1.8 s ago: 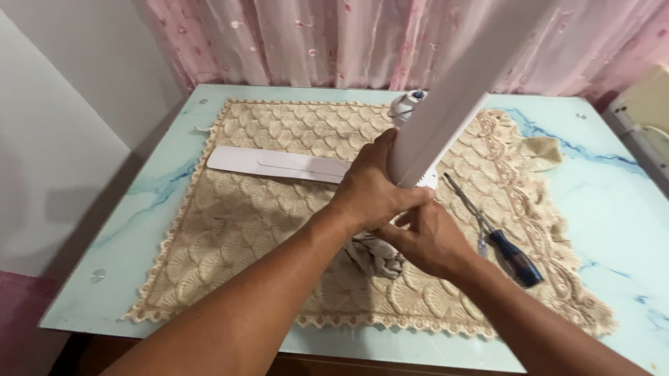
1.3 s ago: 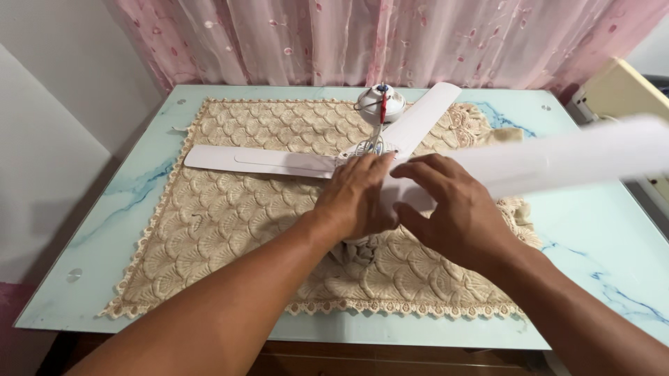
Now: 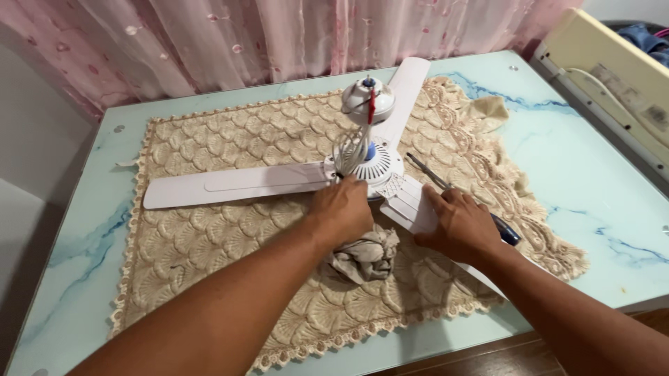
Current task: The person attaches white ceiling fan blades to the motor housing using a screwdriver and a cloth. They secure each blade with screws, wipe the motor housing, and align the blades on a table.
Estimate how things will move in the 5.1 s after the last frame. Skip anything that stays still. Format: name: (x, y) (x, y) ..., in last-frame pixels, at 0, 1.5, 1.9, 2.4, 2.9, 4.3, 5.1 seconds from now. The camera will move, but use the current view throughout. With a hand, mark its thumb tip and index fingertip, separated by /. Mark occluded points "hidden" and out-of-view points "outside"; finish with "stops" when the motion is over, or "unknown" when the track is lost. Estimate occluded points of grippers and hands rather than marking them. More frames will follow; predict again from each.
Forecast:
white fan blade: (476, 272) (460, 283) (467, 293) (448, 266) stops
crumpled gray cloth: (364, 255) (364, 255) (364, 255) (335, 250) (335, 256) (336, 247) (368, 252)
left hand: (354, 210)/(358, 195) (339, 215)/(373, 186) (337, 209)/(347, 197) (299, 241)/(300, 227) (307, 254)/(301, 252) (313, 223)/(315, 224) (394, 189)/(387, 185)
right hand: (415, 242)/(429, 183) (402, 253)/(424, 190) (400, 232)/(406, 189) (362, 299)/(345, 244) (353, 278)/(348, 233) (346, 260)/(354, 232) (403, 183)/(385, 186)

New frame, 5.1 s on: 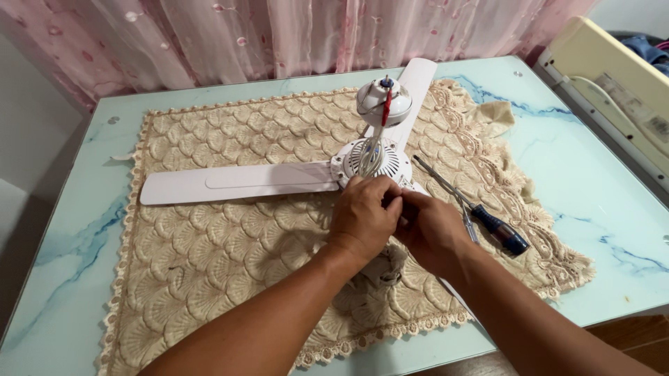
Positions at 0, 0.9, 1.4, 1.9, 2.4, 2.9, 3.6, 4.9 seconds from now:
white fan blade: (452, 287) (459, 270) stops
left hand: (400, 198)/(393, 195) (392, 231)/(395, 204) (387, 229)/(390, 208) (393, 226)/(396, 202) (391, 227)/(394, 201) (390, 232)/(391, 215) (389, 233)/(387, 206) (380, 236)/(376, 207)
right hand: (408, 192)/(389, 194) (421, 190)/(418, 193) (403, 181)/(400, 185) (414, 183)/(414, 179) (405, 178)/(401, 179) (398, 181)/(398, 181) (400, 184)/(401, 181) (398, 183)/(407, 186)

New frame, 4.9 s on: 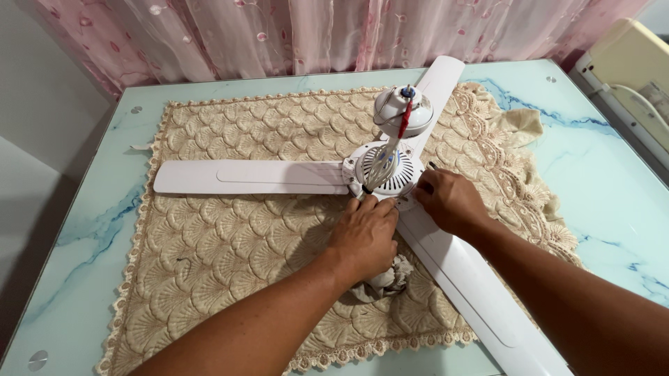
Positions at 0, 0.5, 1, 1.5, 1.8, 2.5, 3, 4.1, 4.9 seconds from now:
white fan blade: (473, 286) (472, 286) (471, 284) (468, 285) (470, 287) (468, 286) (465, 289) (471, 292) (479, 298)
left hand: (392, 244)/(390, 213) (381, 240)/(390, 207) (378, 236)/(391, 207) (375, 236)/(389, 207) (376, 236)/(388, 211) (374, 236)/(390, 204) (378, 237)/(388, 215) (380, 239)/(385, 222) (399, 226)/(397, 212)
right hand: (415, 190)/(425, 194) (416, 191)/(416, 189) (415, 187)/(415, 188) (414, 189)/(420, 193) (412, 191)/(421, 198) (406, 199)/(402, 201) (406, 202)/(405, 199) (401, 200)/(408, 199) (491, 234)/(495, 221)

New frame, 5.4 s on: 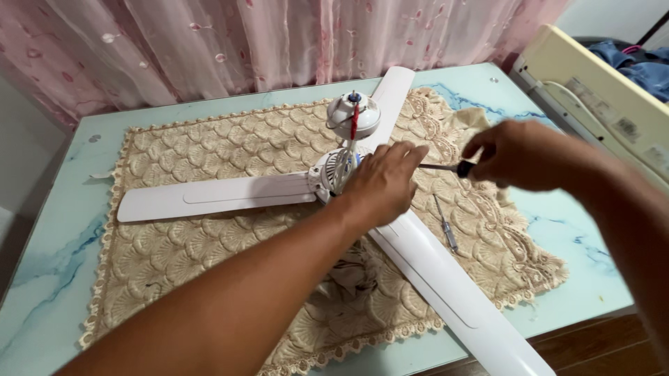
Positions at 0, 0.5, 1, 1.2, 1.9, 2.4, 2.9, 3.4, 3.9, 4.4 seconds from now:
large screwdriver with dark blue handle: (460, 168) (426, 124) (420, 131) (419, 130) (417, 131) (413, 124) (415, 121) (411, 123) stops
left hand: (411, 181)/(420, 150) (417, 146)/(411, 153) (419, 144)/(420, 129) (417, 143)/(418, 125) (416, 144)/(415, 125) (426, 133)/(417, 122) (424, 133)/(418, 120) (420, 134)/(410, 123) (417, 133)/(416, 122) (417, 136)/(413, 129)
right hand: (474, 174)/(467, 164) (454, 84)/(457, 71) (436, 100)/(434, 85) (435, 101)/(434, 84) (432, 103)/(430, 85) (414, 102)/(424, 79) (417, 92)/(428, 85) (413, 101)/(431, 86) (408, 103)/(406, 67) (410, 104)/(413, 80)

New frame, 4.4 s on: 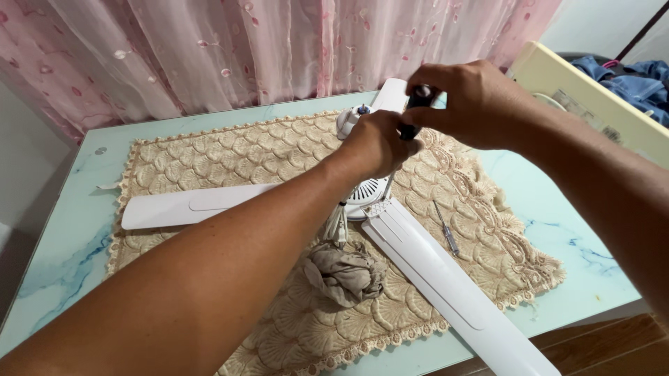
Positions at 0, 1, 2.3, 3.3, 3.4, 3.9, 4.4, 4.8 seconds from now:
right hand: (405, 116)/(408, 94) (410, 114)/(406, 83) (403, 113)/(403, 70) (406, 114)/(402, 95) (412, 114)/(417, 97) (410, 122)/(416, 93) (424, 122)/(420, 90) (421, 129)/(418, 98)

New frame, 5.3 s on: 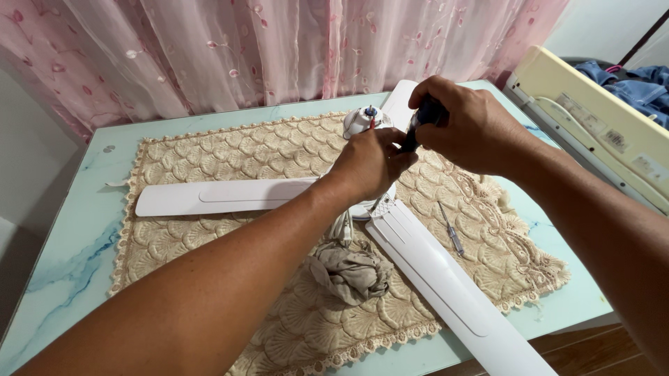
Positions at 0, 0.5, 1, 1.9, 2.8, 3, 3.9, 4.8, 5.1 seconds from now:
white ceiling fan motor with two blades: (368, 203) (368, 203) (368, 203) (374, 191) (361, 188) (362, 186) stops
large screwdriver with dark blue handle: (408, 146) (399, 155) (398, 157) (403, 157) (393, 148) (397, 150) (395, 151) stops
left hand: (412, 157)/(408, 150) (413, 166)/(406, 150) (411, 168)/(400, 158) (387, 164)/(370, 152) (407, 148)/(393, 132) (408, 142)/(392, 127) (411, 151)/(394, 144) (372, 164)/(383, 112) (375, 160)/(380, 112)
right hand: (423, 133)/(421, 104) (408, 140)/(417, 113) (395, 143)/(395, 111) (407, 136)/(409, 108) (395, 121)/(391, 95) (400, 120)/(416, 103) (394, 114)/(396, 98) (400, 131)/(394, 102) (387, 132)/(402, 110)

